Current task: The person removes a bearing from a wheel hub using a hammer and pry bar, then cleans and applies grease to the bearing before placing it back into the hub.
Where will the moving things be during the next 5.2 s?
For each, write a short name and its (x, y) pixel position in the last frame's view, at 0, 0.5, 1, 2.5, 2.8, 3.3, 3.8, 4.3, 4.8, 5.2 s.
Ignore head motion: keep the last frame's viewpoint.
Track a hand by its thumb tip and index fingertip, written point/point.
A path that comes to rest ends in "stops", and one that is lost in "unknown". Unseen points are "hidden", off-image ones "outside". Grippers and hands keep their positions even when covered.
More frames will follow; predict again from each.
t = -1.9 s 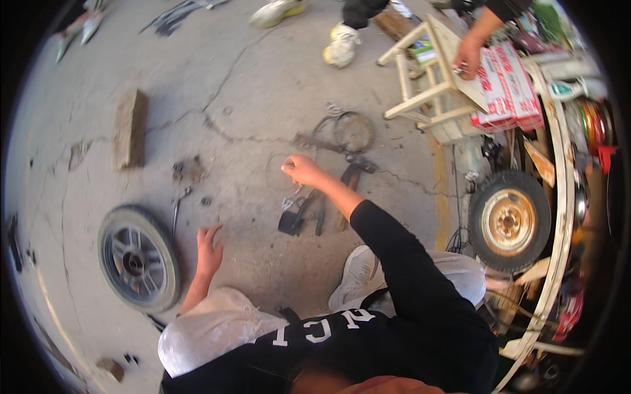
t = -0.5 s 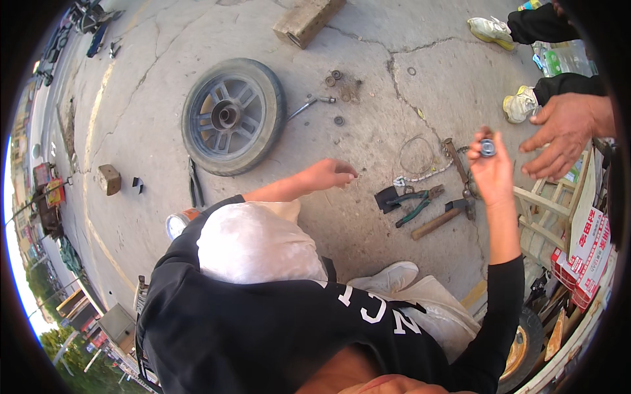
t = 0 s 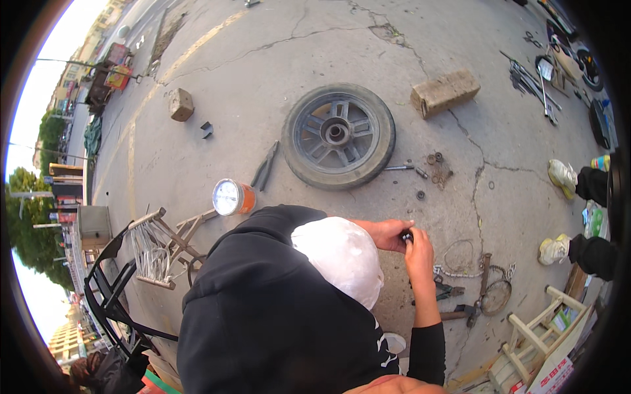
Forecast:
small steel bearing with dark seal: (406, 235) (406, 233) (402, 226) (420, 205) (417, 204) (381, 216) (381, 229) (453, 186) (476, 324) (465, 318)
small steel bearing with dark seal: hidden hidden (415, 227) hidden (388, 210) hidden hidden hidden hidden hidden
wooden-handled hammer: (456, 314) (456, 314) (456, 314) (456, 314) (456, 314) (456, 314) (450, 315) (458, 323) (459, 333) (459, 333)
left hand: (413, 221)/(419, 234) (412, 216)/(420, 230) (411, 216)/(423, 222) (404, 198)/(402, 200) (398, 199)/(399, 208) (390, 207)/(390, 215) (389, 220)/(392, 227) (465, 176)/(461, 183) (480, 325)/(473, 308) (474, 323)/(464, 303)
right hand: (407, 241)/(411, 230) (401, 240)/(410, 225) (412, 233)/(418, 222) (422, 230)/(421, 231) (411, 206)/(423, 204) (390, 236)/(400, 225) (437, 306)/(430, 320) (441, 323)/(442, 332) (437, 314)/(433, 314) (427, 305)/(418, 309)

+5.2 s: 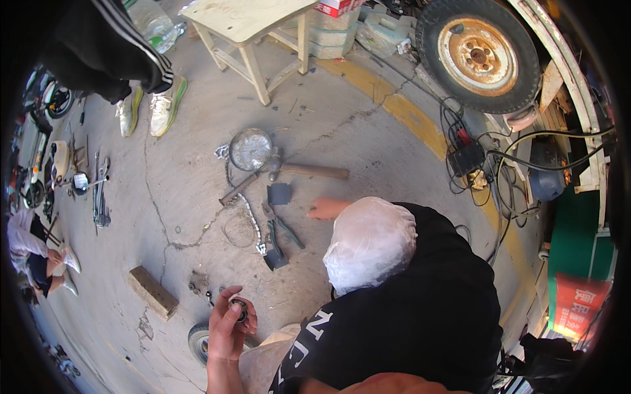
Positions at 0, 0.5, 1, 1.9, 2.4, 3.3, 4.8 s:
thin piece of metal wire: hidden (374, 97) (372, 95) (265, 2) hidden hidden hidden
left hand: (235, 302)/(240, 289) (235, 287)/(234, 282) (232, 285)/(232, 282) (233, 281)/(231, 273) (225, 310)/(238, 301) (203, 387)/(210, 364) (365, 328)/(376, 314)
right hand: (309, 214)/(318, 217) (362, 109)/(363, 110) (372, 105)/(375, 105) (258, 12)/(267, 12) (254, 237)/(246, 230) (273, 254)/(269, 253) (446, 247)/(443, 238)

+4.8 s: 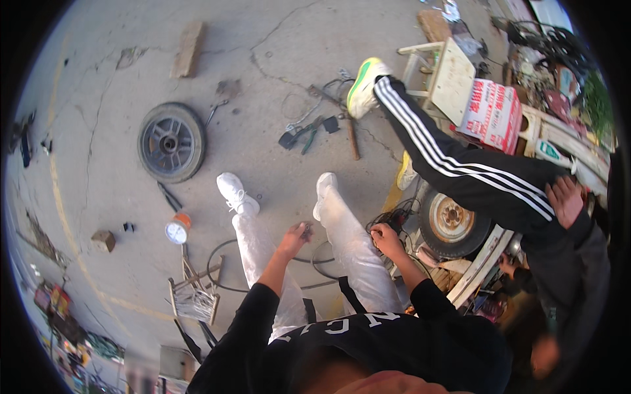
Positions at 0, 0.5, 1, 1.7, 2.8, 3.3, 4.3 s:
small steel bearing with dark seal: hidden hidden hidden hidden (202, 189) (182, 182) (184, 150)
small steel bearing with dark seal: hidden hidden hidden hidden hidden (184, 189) (188, 157)
red-handled cutting pliers: hidden hidden (450, 285) (450, 285) (229, 132) (172, 123) (206, 116)
left hand: (301, 222)/(310, 222) (270, 206)/(280, 213) (319, 190)/(316, 208) (289, 310)/(305, 307) (194, 192)/(200, 183) (175, 180)/(184, 179) (180, 158)/(180, 145)
right hand: (373, 231)/(374, 228) (412, 259)/(409, 259) (454, 319)/(449, 312) (456, 291)/(456, 281) (211, 147)/(210, 141) (165, 135)/(160, 132) (187, 139)/(181, 134)

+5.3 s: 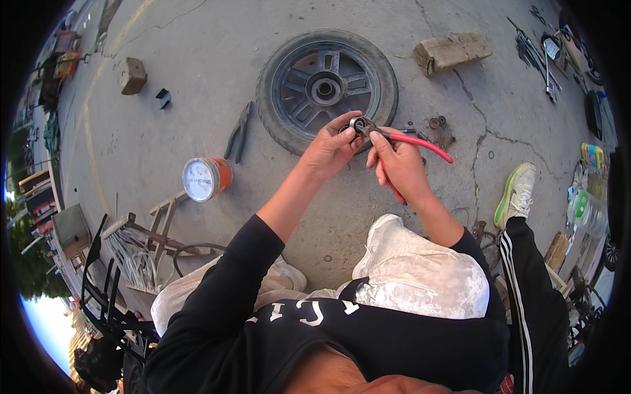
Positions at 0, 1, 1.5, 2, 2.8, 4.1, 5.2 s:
left hand: (352, 128)/(360, 112) (351, 129)/(357, 112) (357, 132)/(356, 113) (348, 133)/(350, 115) (340, 131)/(349, 115) (344, 133)/(346, 115) (341, 123)/(352, 114)
right hand: (376, 133)/(367, 135) (373, 134)/(366, 135) (372, 134)/(364, 133) (370, 133)/(359, 138) stops

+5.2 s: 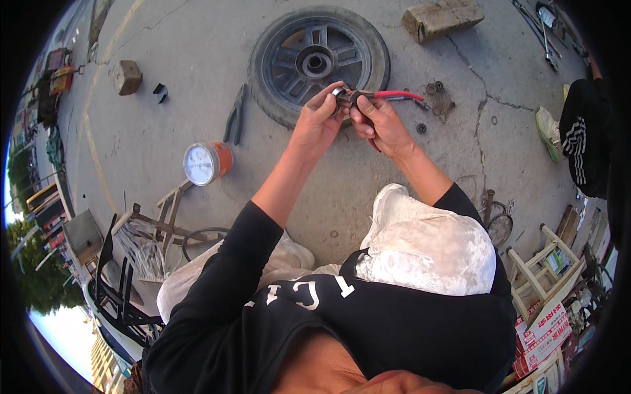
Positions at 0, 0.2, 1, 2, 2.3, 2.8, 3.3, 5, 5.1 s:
small steel bearing with dark seal: (339, 95) (335, 97) (328, 112) (333, 121) (327, 120) (326, 121) hidden hidden hidden
small steel bearing with dark seal: hidden (330, 111) (325, 125) hidden hidden (309, 103) (330, 110) (339, 112) (339, 112)
red-handled cutting pliers: (373, 99) (371, 101) (379, 105) (385, 105) (384, 105) (380, 105) (370, 106) (367, 110) (366, 111)
left hand: (329, 92)/(341, 83) (322, 92)/(338, 85) (318, 106)/(330, 104) (329, 114)/(335, 113) (327, 114)/(329, 112) (301, 96)/(313, 88) (318, 101)/(338, 101) (331, 107)/(337, 100) (331, 107)/(337, 100)
right hand: (362, 96)/(350, 105) (358, 99)/(349, 110) (365, 105)/(367, 122) (371, 103)/(370, 121) (370, 104)/(369, 122) (367, 103)/(367, 123) (352, 108)/(354, 125) (348, 110)/(350, 128) (348, 110)/(349, 128)

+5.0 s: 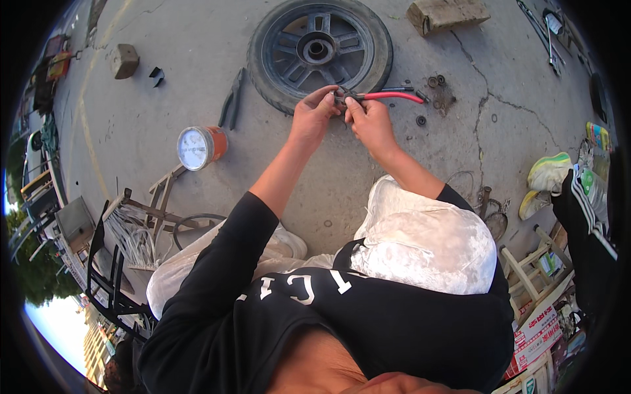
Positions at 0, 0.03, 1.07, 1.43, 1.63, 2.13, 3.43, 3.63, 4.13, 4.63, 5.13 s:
right hand: (348, 97)/(349, 116) (348, 97)/(348, 115) (356, 98)/(350, 111) (353, 97)/(345, 109) (353, 96)/(346, 109) (351, 103)/(351, 117) (362, 94)/(354, 91) (360, 95)/(351, 97) (356, 97)/(353, 110) (350, 102)/(347, 110) (350, 103)/(350, 117)

